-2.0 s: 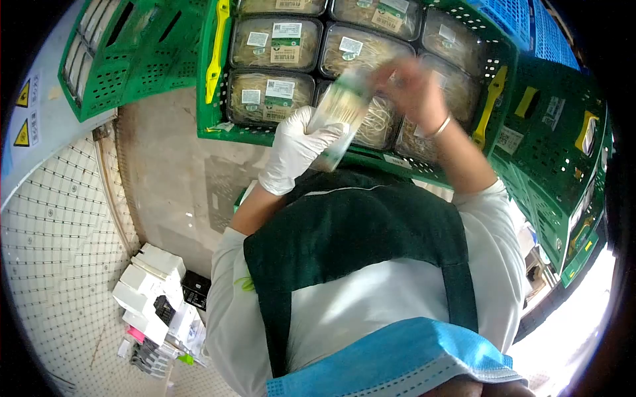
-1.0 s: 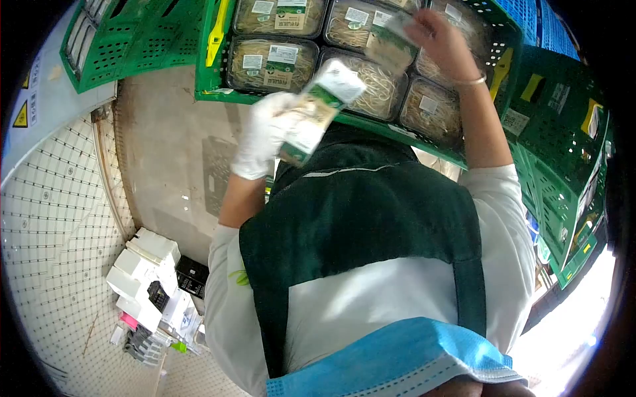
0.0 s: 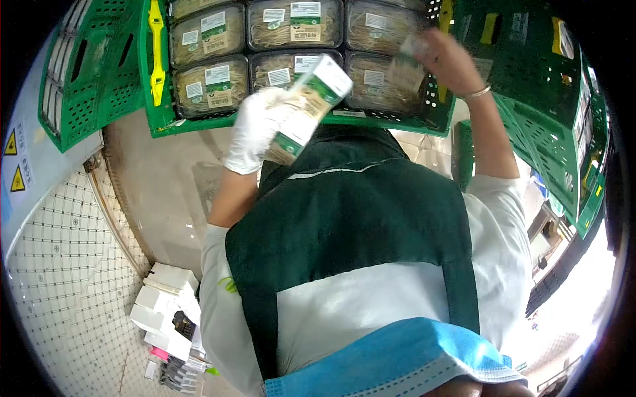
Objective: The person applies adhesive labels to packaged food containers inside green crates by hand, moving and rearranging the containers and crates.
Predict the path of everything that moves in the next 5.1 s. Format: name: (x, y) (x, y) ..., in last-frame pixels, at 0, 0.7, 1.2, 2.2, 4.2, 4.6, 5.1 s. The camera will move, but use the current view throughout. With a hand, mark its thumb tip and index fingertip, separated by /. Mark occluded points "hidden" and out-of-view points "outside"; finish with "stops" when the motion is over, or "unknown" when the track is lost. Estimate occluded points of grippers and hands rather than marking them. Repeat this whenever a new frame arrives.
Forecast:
strip of adhesive labels: (310, 107) (342, 114) (313, 93) (244, 94) hidden hidden hidden
black tray of bean sprouts: hidden hidden hidden hidden outside hidden (603, 154)
black tray of bean sprouts: hidden hidden hidden hidden (604, 197) (590, 164) (587, 164)
green and white product label: (409, 64) (402, 81) (402, 81) (402, 81) hidden hidden hidden
left hand: (302, 106)/(300, 102) (348, 97)/(345, 82) (307, 94)/(309, 90) (240, 91)/(243, 89) (348, 6)/(317, 10) unknown
right hand: (417, 53)/(419, 40) (366, 99)/(362, 85) (404, 21)/(403, 5) outside unknown

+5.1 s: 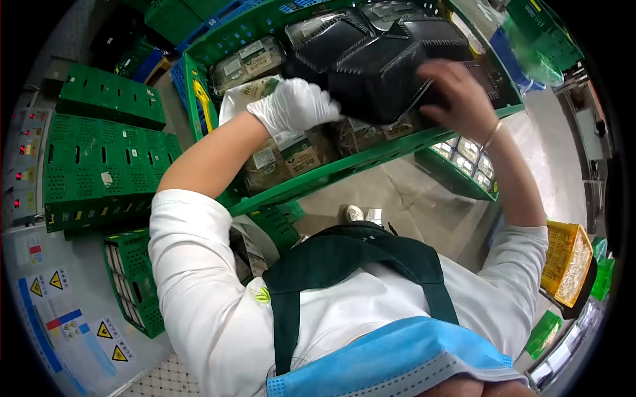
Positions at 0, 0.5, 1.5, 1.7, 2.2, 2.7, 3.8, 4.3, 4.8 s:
strip of adhesive labels: (243, 99) (198, 300) (187, 359) (196, 346) (200, 346) (181, 317) (197, 277) (169, 319) (163, 260)
black tray of bean sprouts: (333, 60) (309, 67) hidden hidden hidden hidden hidden hidden hidden
black tray of bean sprouts: (388, 79) (370, 94) hidden hidden hidden hidden hidden hidden hidden
pair of black sprout trays: hidden hidden (195, 284) (195, 284) (158, 285) hidden hidden hidden hidden
black tray of bean sprouts: hidden hidden (170, 250) (170, 250) (170, 250) (170, 250) (170, 250) (152, 284) (162, 212)
pair of black sprout trays: hidden hidden (199, 209) (199, 209) (199, 209) (199, 209) (201, 215) (183, 239) (234, 152)
left hand: (330, 106)/(326, 103) (146, 329)/(142, 321) (179, 360)/(182, 358) (185, 344)/(191, 342) (194, 346)/(195, 343) (176, 317)/(177, 316) (170, 255)/(178, 252) (154, 299)/(156, 298) unknown
right hand: (430, 102)/(426, 74) (339, 50)/(296, 30) (210, 272)/(203, 261) (191, 276)/(197, 265) (151, 271)/(157, 267) (202, 109)/(205, 94) (183, 213)/(183, 204) (166, 240)/(167, 232) unknown

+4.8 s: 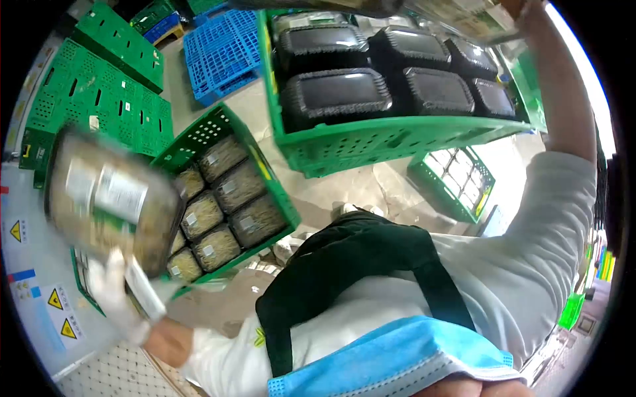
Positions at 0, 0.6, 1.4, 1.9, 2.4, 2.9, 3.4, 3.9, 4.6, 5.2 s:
strip of adhesive labels: (152, 206) (252, 36) (254, 374) (262, 354) (199, 327) (177, 335) (166, 320) (165, 313) (163, 299) (155, 284)
black tray of bean sprouts: (165, 148) (315, 6) hidden hidden hidden hidden hidden hidden hidden hidden
pair of black sprout trays: (284, 97) (451, 21) hidden hidden hidden hidden hidden hidden hidden hidden
green and white product label: hidden hidden hidden hidden hidden hidden (157, 287) (184, 265) stops

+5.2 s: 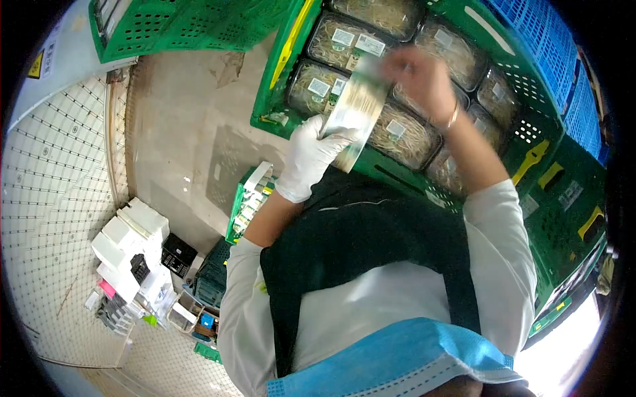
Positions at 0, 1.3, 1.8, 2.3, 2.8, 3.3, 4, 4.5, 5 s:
strip of adhesive labels: (348, 134) (344, 158) (419, 160) (422, 174) (385, 194) (389, 221) (353, 208) (397, 196) (445, 190)
green and white product label: (364, 87) (394, 16) stops
green and white product label: hidden hidden (461, 92) (463, 65) stops
left hand: (348, 131)/(346, 124) (329, 165)/(325, 155) (418, 163)/(415, 156) (411, 180)/(409, 164) (379, 189)/(378, 184) (384, 216)/(384, 208) (337, 217)/(335, 215) (386, 201)/(388, 192) (446, 189)/(442, 181)
right hand: (380, 73)/(383, 65) (377, 142)/(369, 122) (477, 82)/(478, 74) (450, 165)/(441, 138) (453, 107)/(463, 90) (403, 216)/(402, 202) (427, 135)/(427, 113) (461, 91)/(460, 78) (483, 167)/(483, 158)

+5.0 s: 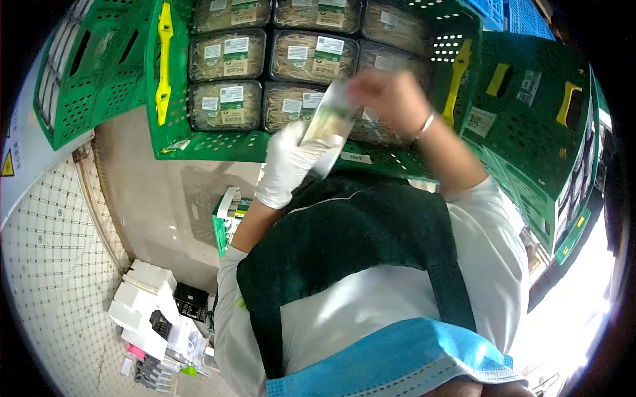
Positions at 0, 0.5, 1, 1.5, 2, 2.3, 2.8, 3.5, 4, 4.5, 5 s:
strip of adhesive labels: (326, 139) (301, 131) (334, 167) (310, 174) (330, 184) (250, 185) (168, 71) (203, 216) (497, 155) (489, 186) (193, 310)
green crate with yellow handles: (313, 62) (313, 62) (313, 62) (313, 62) (313, 62) (313, 62) (320, 56) (420, 150) (518, 161) (518, 146) (518, 146)
green and white product label: (334, 107) (407, 27) hidden hidden hidden hidden hidden hidden hidden hidden hidden
green and white product label: hidden hidden (358, 122) (383, 99) (399, 85) (406, 79) hidden hidden hidden hidden hidden
green and white product label: hidden hidden hidden hidden (374, 124) (393, 124) hidden hidden hidden hidden hidden
left hand: (325, 136)/(321, 131) (292, 149)/(290, 134) (326, 162)/(320, 163) (298, 182)/(293, 171) (319, 190)/(315, 184) (239, 187)/(239, 182) (165, 49)/(169, 51) (218, 239)/(199, 170) (565, 162)/(562, 149) (551, 237)/(563, 209) (183, 363)/(178, 360)
right hand: (359, 91)/(357, 83) (403, 32)/(408, 17) (383, 109)/(386, 100) (386, 99)/(394, 74) (391, 123)/(393, 113) (401, 123)/(401, 106) (457, 99)/(473, 96) (539, 250)/(536, 249) (556, 231)/(556, 229) (553, 208)/(556, 206) (508, 229)/(518, 223)

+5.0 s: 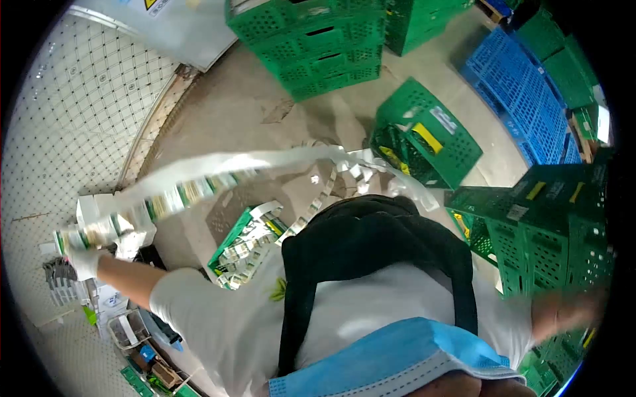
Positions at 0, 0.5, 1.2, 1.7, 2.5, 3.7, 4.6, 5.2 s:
strip of adhesive labels: (139, 213) (139, 169) (224, 10) outside outside (202, 20) outside outside
green crate with yellow handles: (298, 12) (298, 12) outside (354, 16) (357, 32) stops
left hand: (67, 234)/(68, 231) (117, 147)/(121, 147) outside outside outside (192, 26)/(197, 22) outside outside

